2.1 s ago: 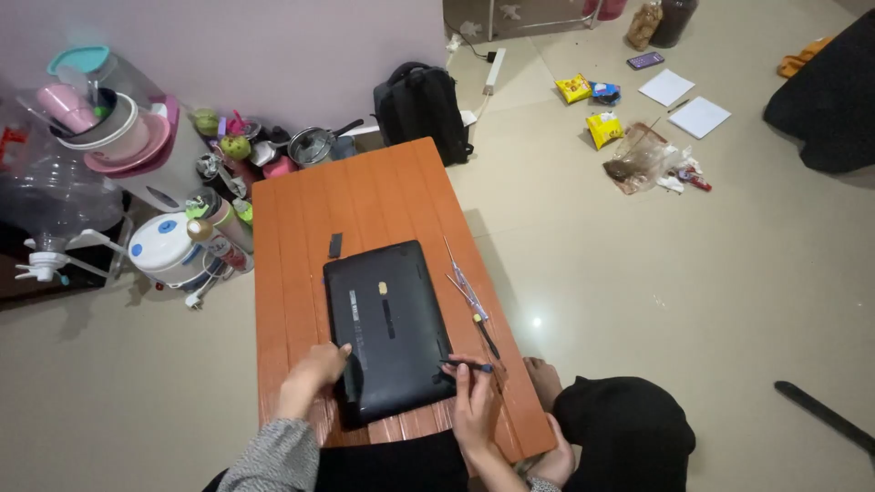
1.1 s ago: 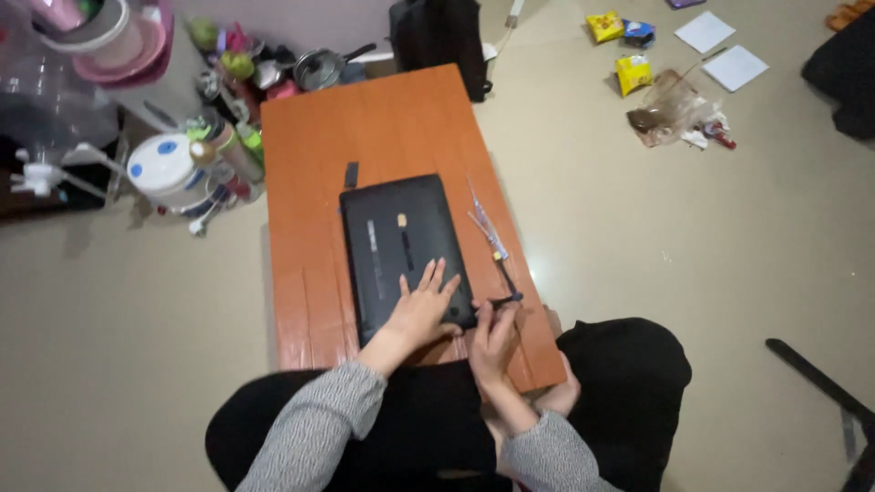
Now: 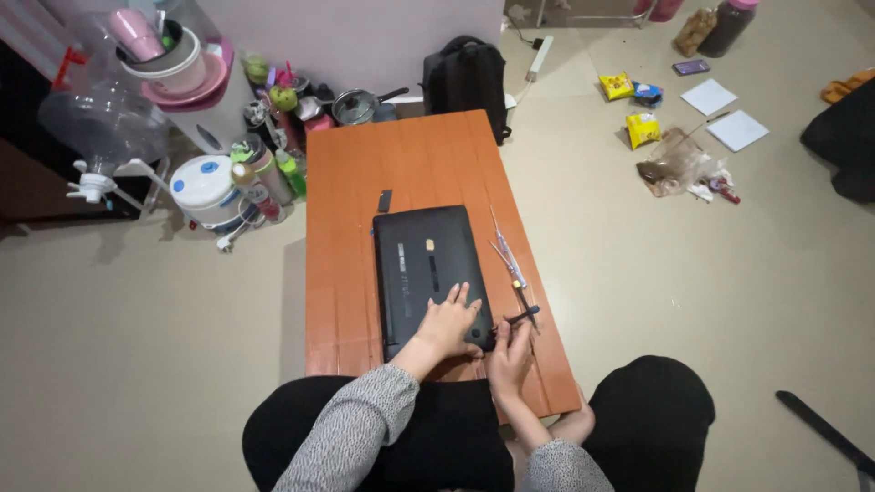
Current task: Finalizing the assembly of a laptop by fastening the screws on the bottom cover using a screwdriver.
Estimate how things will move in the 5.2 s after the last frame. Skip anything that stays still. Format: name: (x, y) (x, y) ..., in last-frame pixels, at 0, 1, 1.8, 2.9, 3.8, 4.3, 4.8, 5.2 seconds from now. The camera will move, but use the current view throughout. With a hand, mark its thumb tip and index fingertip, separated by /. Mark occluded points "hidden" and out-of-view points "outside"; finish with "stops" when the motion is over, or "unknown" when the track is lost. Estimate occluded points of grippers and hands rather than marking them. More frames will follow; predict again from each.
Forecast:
black screwdriver with blue cap: (520, 317) (520, 331) (523, 338) (504, 331) stops
left hand: (477, 357)/(477, 303) (474, 350)/(477, 297) (474, 348)/(477, 296) (484, 340)/(490, 324) stops
right hand: (503, 323)/(502, 322) (502, 337)/(505, 328) (507, 342)/(507, 331) (497, 342)/(500, 333) (488, 333)/(490, 327) stops

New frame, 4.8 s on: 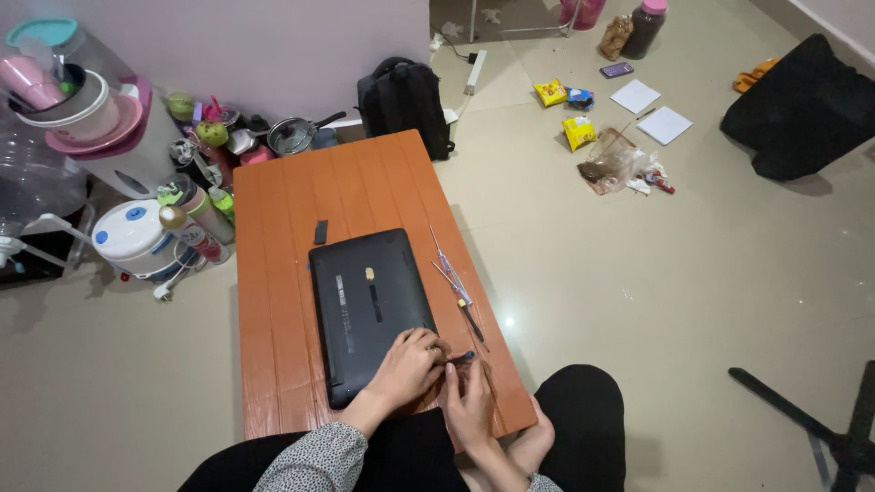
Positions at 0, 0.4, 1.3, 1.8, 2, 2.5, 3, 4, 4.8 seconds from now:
right hand: (449, 369)/(453, 364) (447, 369)/(447, 363) (448, 370)/(453, 364) (454, 370)/(455, 362) (458, 372)/(454, 363) (446, 367)/(445, 359) (455, 368)/(454, 356) (467, 367)/(493, 346) (472, 364)/(492, 340)

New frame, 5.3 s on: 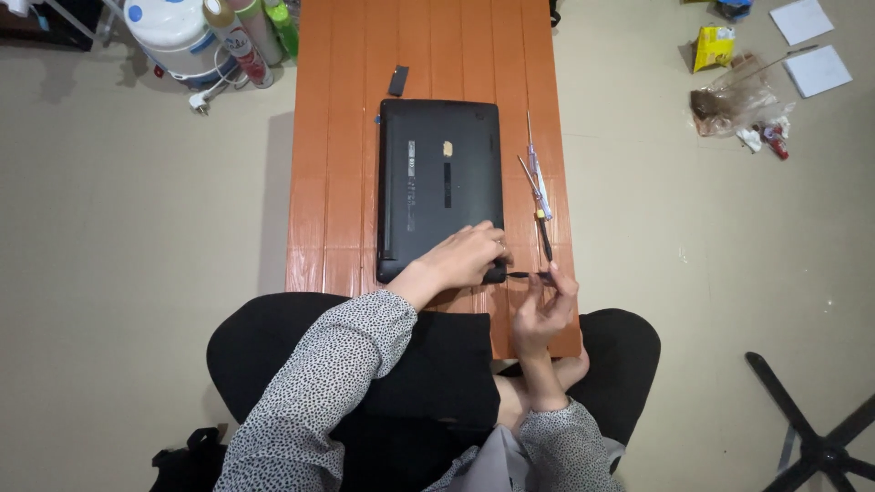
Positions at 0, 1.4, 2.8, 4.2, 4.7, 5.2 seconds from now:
black screwdriver with blue cap: (530, 275) (528, 272) (528, 271) (592, 286) (590, 286) hidden
left hand: (493, 268)/(500, 262) (493, 266)/(492, 266) (492, 270)/(493, 272) (543, 295)/(535, 286) (544, 289)/(534, 285) (553, 270)/(586, 240)
right hand: (533, 273)/(551, 261) (534, 272)/(546, 260) (534, 271)/(551, 255) (601, 288)/(627, 284) (600, 288)/(625, 283) (578, 291)/(572, 276)

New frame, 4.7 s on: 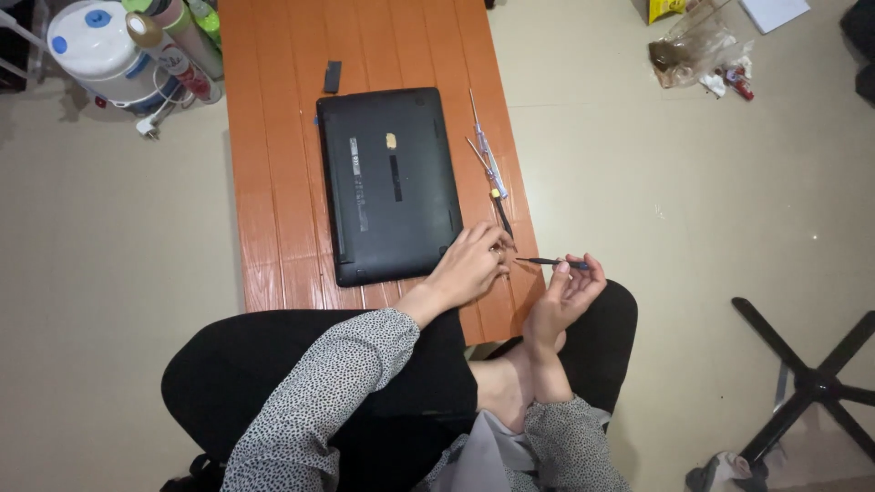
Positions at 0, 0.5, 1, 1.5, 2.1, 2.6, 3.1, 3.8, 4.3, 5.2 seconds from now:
black screwdriver with blue cap: (554, 262) hidden hidden hidden (385, 237) (333, 246) (340, 247) (311, 266) (306, 275) (298, 275)
left hand: (509, 272)/(499, 269) (514, 252)/(539, 218) (506, 251)/(522, 218) (505, 246)/(524, 203) (315, 204)/(303, 189) (325, 202)/(308, 178) (297, 198)/(287, 179) (297, 193)/(288, 184) (286, 197)/(277, 176) (300, 279)/(292, 282)
right hand: (563, 263)/(587, 255) (539, 270)/(530, 256) (517, 276)/(506, 256) (501, 270)/(494, 254) (379, 242)/(379, 247) (322, 254)/(328, 260) (334, 259)/(327, 250) (318, 282)/(308, 268) (316, 275)/(308, 276) (316, 283)/(311, 274)

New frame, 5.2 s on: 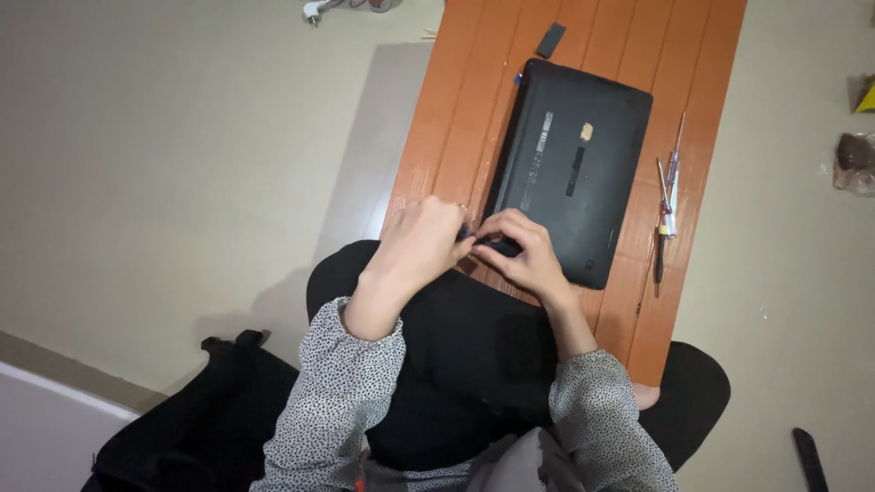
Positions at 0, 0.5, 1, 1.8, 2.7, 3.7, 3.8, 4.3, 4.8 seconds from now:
black screwdriver with blue cap: (466, 232) (468, 229) (469, 224) hidden hidden hidden hidden (500, 252) (506, 251)
left hand: (473, 239)/(459, 238) (479, 227)/(458, 238) (486, 244)/(469, 227) (482, 233)/(457, 234) (481, 242)/(472, 231) (502, 255)/(491, 254) (502, 256)/(491, 253) (500, 265)/(502, 247) (495, 266)/(485, 261)
right hand: (475, 246)/(476, 236) (479, 243)/(475, 236) (478, 241)/(476, 237) (481, 252)/(479, 240) (529, 232)/(512, 221) (508, 258)/(507, 263) (511, 258)/(507, 261) stops

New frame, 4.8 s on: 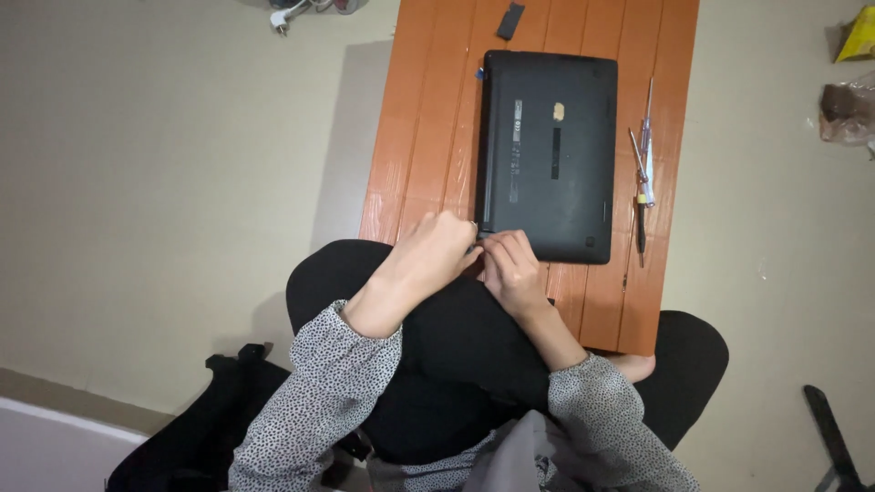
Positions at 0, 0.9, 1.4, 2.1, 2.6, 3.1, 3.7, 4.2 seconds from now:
black screwdriver with blue cap: (480, 236) (470, 237) (470, 237) (468, 239) (468, 239) (464, 227) (456, 208) (440, 197)
left hand: (470, 253)/(460, 249) (469, 247)/(462, 237) (476, 243)/(463, 236) (469, 249)/(471, 243) (473, 246)/(462, 242) (476, 238)/(458, 235) (460, 214)/(445, 216) (445, 197)/(426, 205)
right hand: (488, 238)/(478, 243) (474, 254)/(482, 238) (473, 250)/(481, 243) (486, 245)/(479, 245) (486, 245)/(475, 239) (474, 248)/(479, 236) (480, 252)/(480, 252) (480, 242)/(479, 235)

